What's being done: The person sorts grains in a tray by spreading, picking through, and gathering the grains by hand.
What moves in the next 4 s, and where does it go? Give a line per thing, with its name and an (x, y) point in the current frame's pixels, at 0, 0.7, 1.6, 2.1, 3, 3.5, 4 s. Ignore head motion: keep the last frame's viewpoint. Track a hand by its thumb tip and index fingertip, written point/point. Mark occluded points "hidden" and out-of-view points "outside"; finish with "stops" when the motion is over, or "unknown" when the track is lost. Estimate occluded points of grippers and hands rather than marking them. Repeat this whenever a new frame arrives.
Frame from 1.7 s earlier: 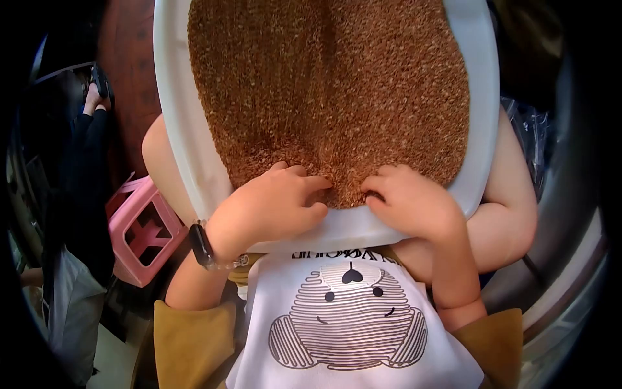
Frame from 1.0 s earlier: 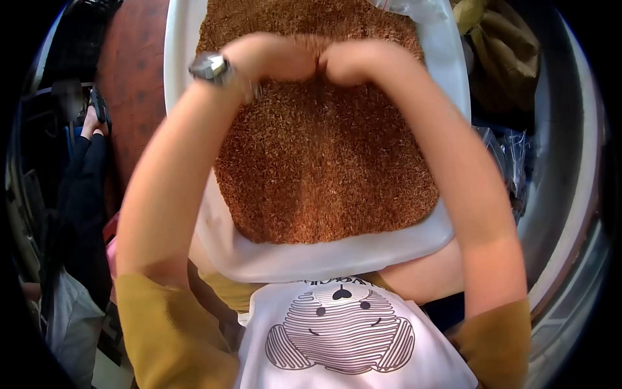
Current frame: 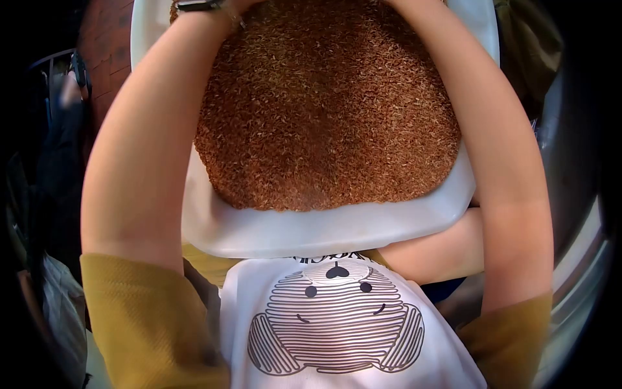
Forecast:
reddish-brown rice grains: (326, 97) (319, 66) (326, 55) (321, 37) (327, 31) (337, 35) (342, 32)
left hand: outside (314, 73)/(302, 43) (325, 85)/(312, 82) (329, 46)/(323, 52) (309, 25)/(310, 21) (313, 25)/(318, 26) (320, 28)/(321, 27)
right hand: outside (335, 79)/(347, 69) (325, 83)/(339, 91) (324, 82)/(327, 64) (319, 39)/(328, 57) (328, 63)/(337, 64) (407, 35)/(402, 20)

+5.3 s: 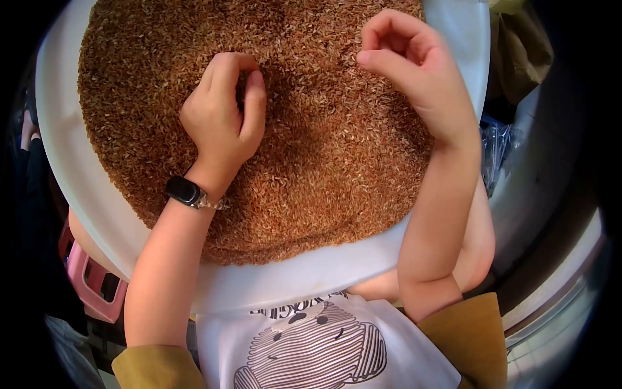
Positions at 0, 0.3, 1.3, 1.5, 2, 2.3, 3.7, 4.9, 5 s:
reddish-brown rice grains: (277, 107) (277, 107) (277, 107) (277, 107) (277, 107) (277, 107) (277, 107) (257, 58) (260, 56)
small grain speck: hidden hidden (530, 27) (549, 31) (528, 43) hidden hidden hidden hidden
right hand: (358, 52)/(363, 54) (376, 68)/(383, 45) (541, 34)/(539, 20) (562, 48)/(559, 37) (545, 28)/(519, 3) unknown

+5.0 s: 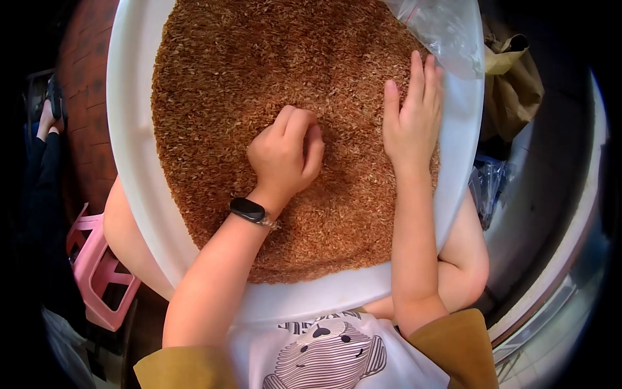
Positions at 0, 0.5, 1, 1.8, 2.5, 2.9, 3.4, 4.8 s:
reddish-brown rice grains: (306, 105) (305, 106) (308, 106) (305, 129) (305, 129) (305, 129) (305, 129) (298, 124)
left hand: (312, 128)/(313, 124) (311, 127)/(312, 124) (311, 126)/(313, 123) (313, 120)/(289, 103) (317, 123)/(303, 109) (313, 124)/(303, 112) (309, 125)/(308, 113) (241, 89)/(181, 58)
right hand: (388, 81)/(417, 55) (372, 85)/(401, 55) (369, 84)/(392, 53) (296, 144)/(286, 80) (239, 206)/(268, 138) (237, 207)/(258, 146) (385, 117)/(382, 110) (398, 116)/(395, 104)

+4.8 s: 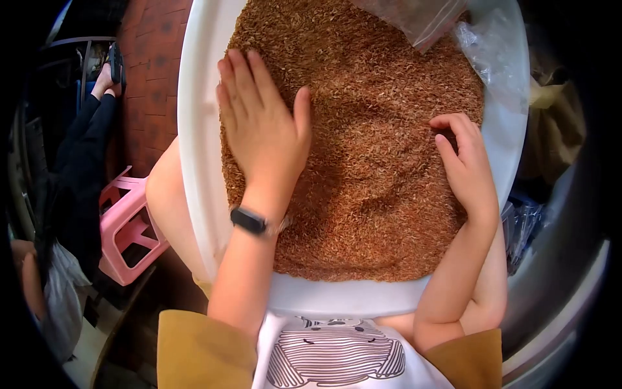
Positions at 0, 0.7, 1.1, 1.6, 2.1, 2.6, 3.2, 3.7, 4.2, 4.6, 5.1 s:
reddish-brown rice grains: (350, 131) (349, 141) (344, 154) (351, 157) (349, 154) (345, 156) (339, 169) (343, 182) (350, 185) (348, 183) (341, 183)
left hand: (301, 88)/(251, 51) (427, 241)/(439, 195) (339, 249)/(325, 194) (372, 164)/(332, 116) (426, 254)/(442, 214) (370, 269)/(402, 251) (321, 275)/(317, 271) (277, 269)/(286, 248) (247, 259)/(263, 242) (263, 237)/(271, 227) (275, 208)/(292, 205)
right hand: (442, 137)/(440, 125) (471, 122)/(461, 109) (461, 124)/(454, 110) (447, 132)/(443, 113) (443, 127)/(439, 110) (429, 134)/(429, 115) (399, 135)/(401, 122) (479, 173)/(483, 169) (380, 284)/(395, 249) (404, 244)/(404, 228) (404, 223)/(384, 209)

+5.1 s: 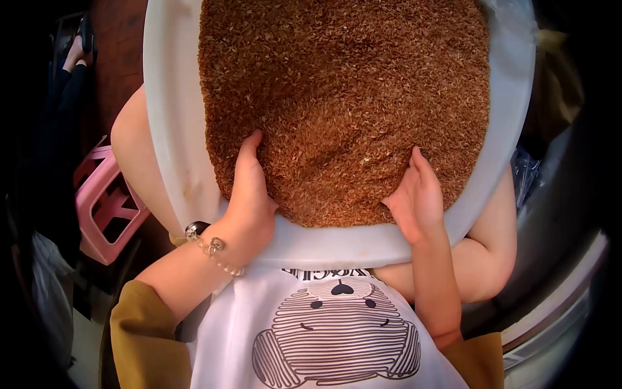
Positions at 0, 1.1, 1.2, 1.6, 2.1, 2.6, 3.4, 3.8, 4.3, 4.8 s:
reddish-brown rice grains: (340, 102) (352, 86) (352, 85) (359, 75) (369, 107) (360, 98) (348, 122) (347, 117) (347, 124) (345, 105)
left hand: (260, 132)/(280, 134) (264, 110)/(297, 114) (268, 105)/(307, 110) (276, 102)/(320, 106) (259, 93)/(295, 54) (289, 169)/(273, 158) (286, 160)/(268, 154) (307, 163)/(285, 144) (266, 156)/(293, 126) (310, 162)/(281, 148)
right hand: (417, 146)/(387, 139) (399, 121)/(364, 115) (397, 118)/(360, 118) (391, 101)/(347, 98) (466, 105)/(429, 77) (406, 176)/(408, 159) (408, 158)/(396, 139) (394, 148)/(395, 134) (387, 159)/(393, 151) (361, 145)/(365, 139)

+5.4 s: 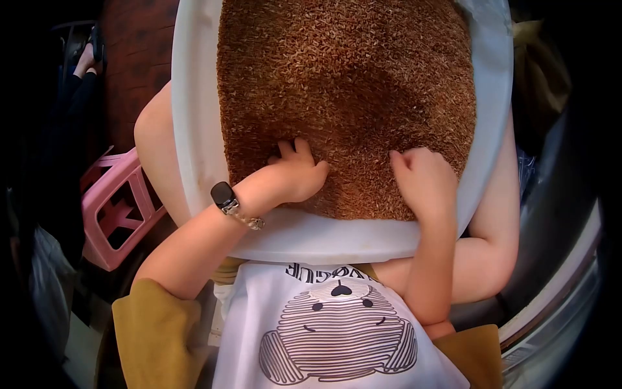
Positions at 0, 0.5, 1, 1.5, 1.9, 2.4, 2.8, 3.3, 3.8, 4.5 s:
reddish-brown rice grains: (345, 97) (352, 95) (355, 89) (387, 99) (388, 96) (365, 85) (367, 91) (357, 91) (355, 99) (354, 71)
left hand: (321, 164)/(294, 145) (325, 161)/(303, 148) (313, 130)/(330, 145) (317, 80)/(364, 63) (306, 96)/(312, 73) (311, 196)/(303, 184) (266, 180)/(253, 175) (287, 166)/(264, 165) (300, 140)/(313, 148) (299, 134)/(325, 144)
right hand: (398, 157)/(403, 169) (384, 157)/(390, 172) (372, 143)/(344, 146) (439, 92)/(410, 68) (471, 112)/(439, 86) (409, 187)/(408, 175) (441, 183)/(442, 189) (417, 163)/(414, 165) (407, 144)/(379, 143) (385, 132)/(352, 144)

